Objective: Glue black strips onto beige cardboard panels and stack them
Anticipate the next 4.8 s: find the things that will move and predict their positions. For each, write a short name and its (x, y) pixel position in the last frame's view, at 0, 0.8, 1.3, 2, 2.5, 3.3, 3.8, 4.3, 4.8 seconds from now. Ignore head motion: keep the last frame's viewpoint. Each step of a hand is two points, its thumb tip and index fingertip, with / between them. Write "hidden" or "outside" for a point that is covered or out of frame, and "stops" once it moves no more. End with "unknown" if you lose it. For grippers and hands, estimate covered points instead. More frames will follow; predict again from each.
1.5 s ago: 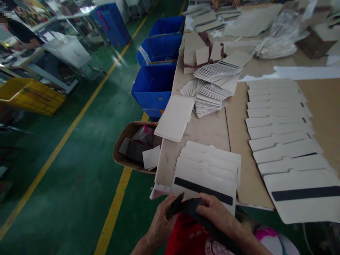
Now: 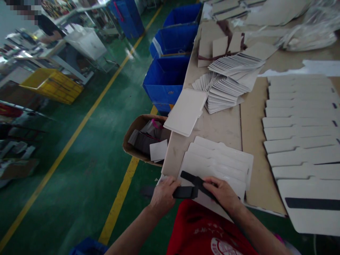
bundle of black strips: (170, 192) (175, 181) (175, 181) (173, 179) (172, 178) (175, 178) (175, 178) (172, 177) (188, 197)
black strip: (223, 204) (211, 183) (212, 184) (214, 177) (212, 173) (210, 172) (210, 173) (213, 174) (213, 174)
left hand: (174, 192)/(181, 184) (181, 180)/(188, 174) (181, 181)/(188, 175) (177, 181)/(187, 173) (178, 180)/(187, 173) (181, 179)/(191, 167) (185, 179)/(193, 166) (181, 178)/(186, 166) (207, 186)/(202, 196)
right hand: (203, 187)/(201, 186) (192, 165)/(192, 165) (192, 165)/(191, 165) (237, 188)/(237, 188) (237, 181)/(240, 182) (232, 186)/(226, 179) (230, 189)/(217, 172) (245, 197)/(240, 183) (206, 180)/(201, 170)

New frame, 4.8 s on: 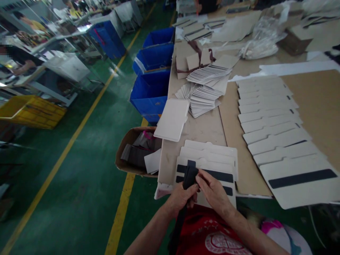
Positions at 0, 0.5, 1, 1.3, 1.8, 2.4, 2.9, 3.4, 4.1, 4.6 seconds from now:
bundle of black strips: (184, 198) (189, 198) (187, 196) (186, 193) (173, 187) (177, 184) (176, 183) stops
black strip: hidden hidden (195, 190) (192, 186) (219, 179) (213, 171) (203, 169) (203, 168) (226, 178) (254, 206)
left hand: (199, 184)/(197, 195) (197, 179)/(201, 187) (199, 182)/(202, 184) (196, 178)/(196, 179) (187, 184)/(185, 186) (182, 179)/(187, 171) (183, 177)/(186, 170) (181, 177)/(184, 165) (185, 182)/(186, 169) (187, 183)/(188, 171)
right hand: (198, 178)/(193, 170) (205, 171)/(204, 174) (210, 168)/(212, 171) (203, 173)/(201, 176) (225, 159)/(224, 160) (204, 164)/(204, 167) (189, 160)/(188, 162) (189, 159)/(188, 161) (216, 155)/(218, 161) (247, 185)/(244, 188)

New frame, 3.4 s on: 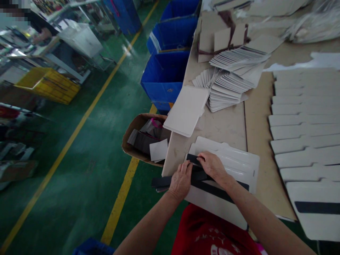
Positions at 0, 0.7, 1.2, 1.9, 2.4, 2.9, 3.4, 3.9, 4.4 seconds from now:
black strip: (214, 171) (244, 191) (276, 229) (235, 184) (213, 173) (212, 172) (215, 169) (218, 168) (217, 167)
left hand: (187, 175)/(192, 164) (190, 182)/(194, 168) (193, 183)/(195, 170) (185, 182)/(191, 177) (185, 181)/(191, 175) (185, 181)/(191, 175) (184, 181)/(191, 174) (183, 178)/(190, 174) (183, 178)/(189, 174)
right hand: (199, 158)/(197, 160) (236, 162)/(236, 169) (269, 203)/(263, 204) (225, 172)/(224, 176) (198, 159)/(198, 162) (198, 158)/(198, 161) (217, 170)/(216, 164) (244, 178)/(247, 177) (242, 175)/(246, 173)

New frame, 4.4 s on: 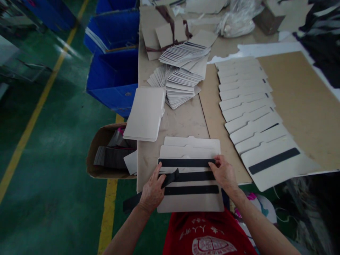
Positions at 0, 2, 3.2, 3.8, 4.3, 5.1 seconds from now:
bundle of black strips: (152, 189) (153, 199) (159, 175) (157, 176) (158, 175) (156, 173)
black strip: hidden hidden (194, 156) (185, 155) (185, 155) (191, 150)
left hand: (160, 186)/(166, 179) (165, 180)/(168, 180) (165, 172)/(172, 161) (166, 168)/(170, 160) (166, 168)/(170, 161) (163, 167)/(169, 159)
right hand: (211, 162)/(214, 159) (195, 175)/(190, 168) (188, 152)/(186, 152) (174, 151)/(173, 150) (175, 150)/(174, 149) (216, 154)/(218, 151)

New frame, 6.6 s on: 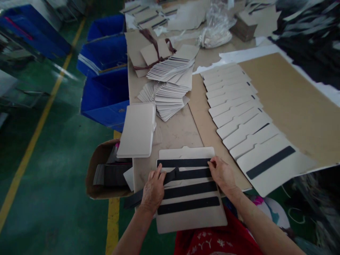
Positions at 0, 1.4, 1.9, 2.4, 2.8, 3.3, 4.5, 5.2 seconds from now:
bundle of black strips: (152, 186) (149, 188) (166, 206) (176, 202) (174, 198) (173, 198) (156, 181) (157, 179)
black strip: hidden hidden hidden hidden (179, 195) (180, 190) (183, 157) (184, 154)
left hand: (159, 182)/(165, 175) (159, 181)/(166, 167) (175, 182)/(182, 187) (187, 180)/(191, 187) (178, 172)/(187, 177) (184, 177)/(186, 179) (164, 172)/(167, 162) (164, 173)/(168, 163)
right hand: (211, 162)/(211, 164) (221, 173)/(211, 165) (180, 172)/(176, 164) (186, 171)/(181, 161) (191, 164)/(194, 165) (188, 166)/(192, 168) (169, 152)/(169, 155) (185, 155)/(184, 150)

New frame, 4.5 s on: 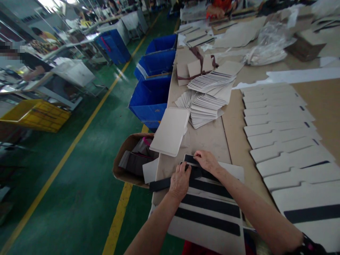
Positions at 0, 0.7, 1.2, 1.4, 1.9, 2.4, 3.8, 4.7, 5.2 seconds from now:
bundle of black strips: (176, 180) (177, 179) (175, 177) (175, 176) (174, 176) (176, 175) (173, 177) (163, 217) (166, 213)
beige cardboard panel: (205, 226) (205, 226) (205, 226) (205, 226) (205, 226) (205, 226) (205, 226) (208, 226) (205, 218)
left hand: (186, 175)/(190, 166) (185, 175)/(190, 167) (184, 175)/(190, 166) (184, 175)/(190, 166) (184, 175)/(189, 166) (184, 172)/(191, 161) (180, 175)/(185, 167) (175, 220)/(170, 218) (178, 217)/(178, 215)
right hand: (194, 157)/(194, 160) (211, 165)/(209, 159) (236, 171)/(238, 171) (236, 168)/(239, 167) (236, 167)/(240, 167) (232, 174)/(225, 168) (254, 218)/(249, 206) (241, 249)/(235, 240) unknown

